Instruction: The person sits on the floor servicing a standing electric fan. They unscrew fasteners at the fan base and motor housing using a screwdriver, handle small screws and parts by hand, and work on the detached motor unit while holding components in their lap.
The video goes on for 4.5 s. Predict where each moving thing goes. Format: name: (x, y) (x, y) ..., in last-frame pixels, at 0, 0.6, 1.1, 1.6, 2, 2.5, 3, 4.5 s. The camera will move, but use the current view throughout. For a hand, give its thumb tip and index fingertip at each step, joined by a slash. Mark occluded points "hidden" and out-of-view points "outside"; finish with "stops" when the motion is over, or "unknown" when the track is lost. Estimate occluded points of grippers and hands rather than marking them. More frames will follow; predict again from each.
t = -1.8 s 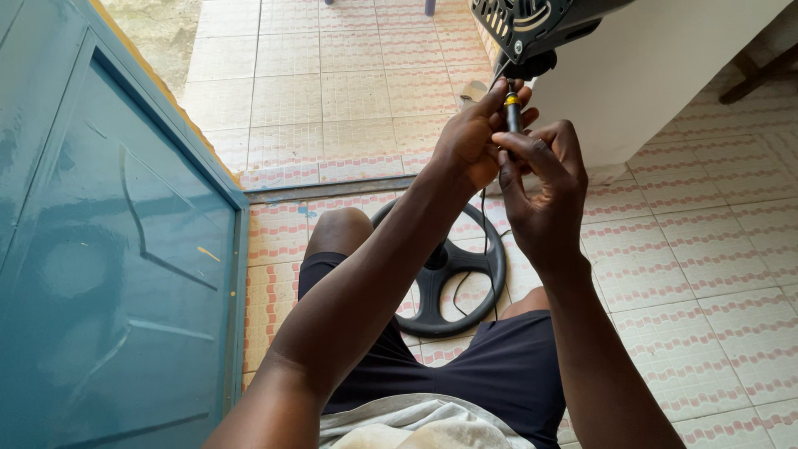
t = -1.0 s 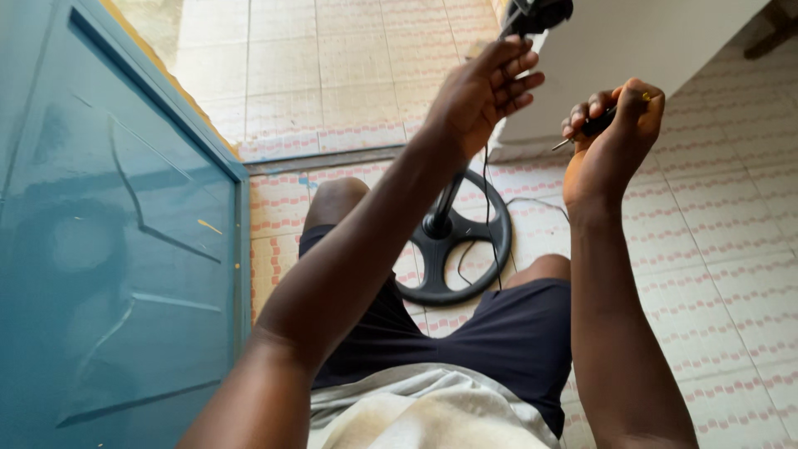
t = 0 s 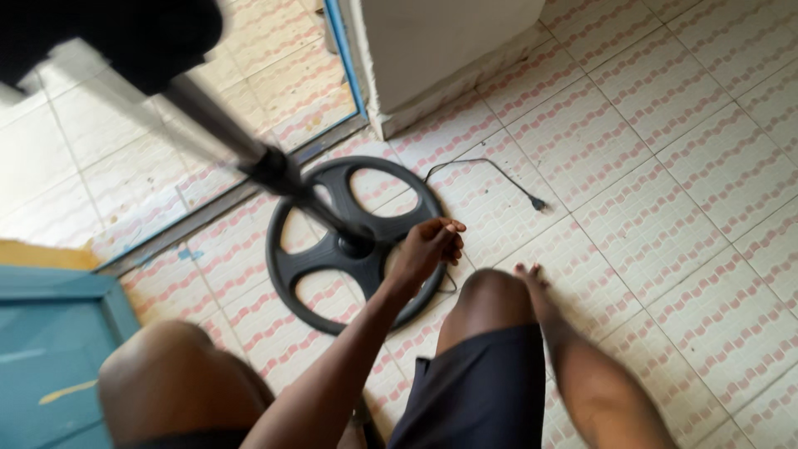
black and yellow screwdriver: hidden hidden hidden hidden hidden (488, 192) (494, 225) (498, 227)
left hand: (452, 221)/(463, 230) (481, 127)/(478, 129) (478, 142)/(479, 143) (524, 158)/(531, 163) (488, 187)/(489, 198) (432, 192)/(439, 200) (456, 188)/(451, 194) (455, 197)/(462, 194)
right hand: (507, 281)/(518, 258) (493, 308)/(506, 280) (496, 304)/(508, 273) (500, 300)/(504, 270) (524, 296)/(502, 273) (462, 178)/(458, 176) (469, 203)/(467, 199) (470, 202)/(470, 192)

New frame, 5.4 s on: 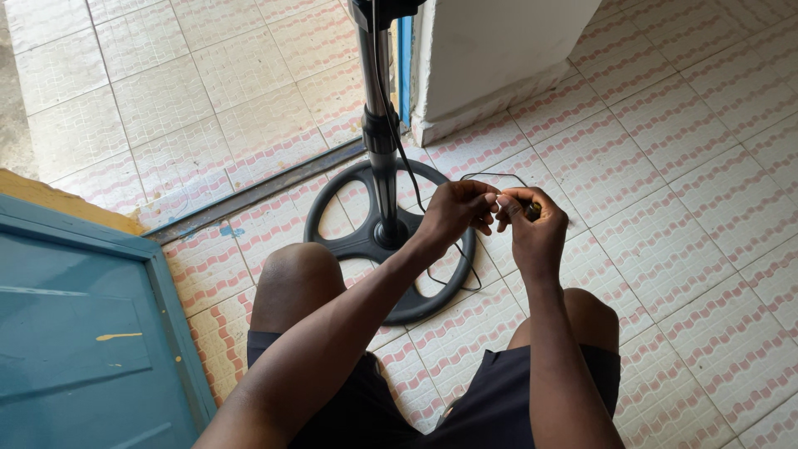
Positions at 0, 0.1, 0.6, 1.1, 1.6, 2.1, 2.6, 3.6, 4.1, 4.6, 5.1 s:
black and yellow screwdriver: (531, 211) (529, 211) (532, 212) (530, 211) (531, 211) (526, 214) (519, 215) (525, 228) (535, 349) outside outside
left hand: (492, 193)/(497, 196) (492, 194)/(496, 195) (494, 191)/(499, 195) (489, 190)/(493, 196) (494, 191)/(498, 193) (488, 179)/(495, 183) (486, 183)/(490, 183) (499, 201)/(503, 204) (489, 334)/(493, 343) outside outside
right hand: (500, 195)/(501, 196) (500, 196)/(498, 197) (502, 198)/(502, 192) (498, 198)/(499, 190) (502, 192)/(500, 200) (506, 200)/(501, 184) (504, 205)/(497, 186) (507, 214)/(505, 217) (499, 333)/(495, 349) outside outside

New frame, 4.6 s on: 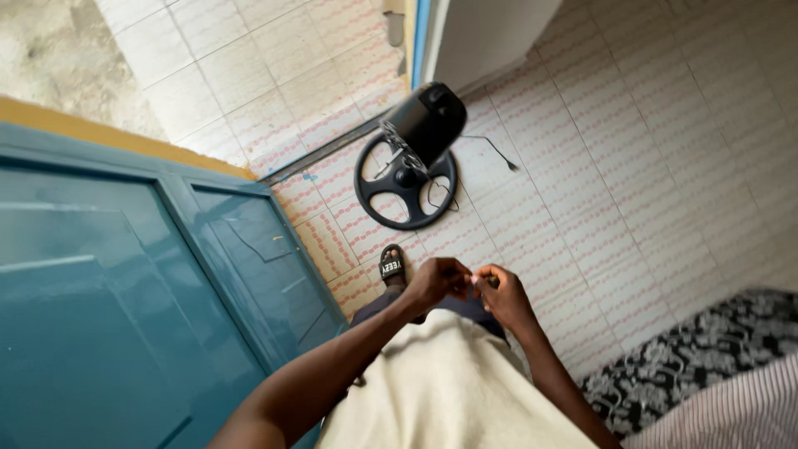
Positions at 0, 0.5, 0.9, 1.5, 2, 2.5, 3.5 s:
black and yellow screwdriver: (491, 282) (545, 302) (595, 333) (613, 353) (593, 360) (562, 367) (588, 399)
left hand: (469, 275)/(469, 279) (526, 286)/(527, 291) (595, 316)/(593, 319) (627, 331)/(619, 333) (611, 341)/(606, 342) (587, 363)/(581, 361) (602, 384)/(596, 382)
right hand: (473, 277)/(473, 282) (531, 292)/(525, 296) (584, 321)/(578, 320) (613, 336)/(606, 334) (605, 347)/(599, 343) (581, 363)/(573, 356) (606, 394)/(597, 384)

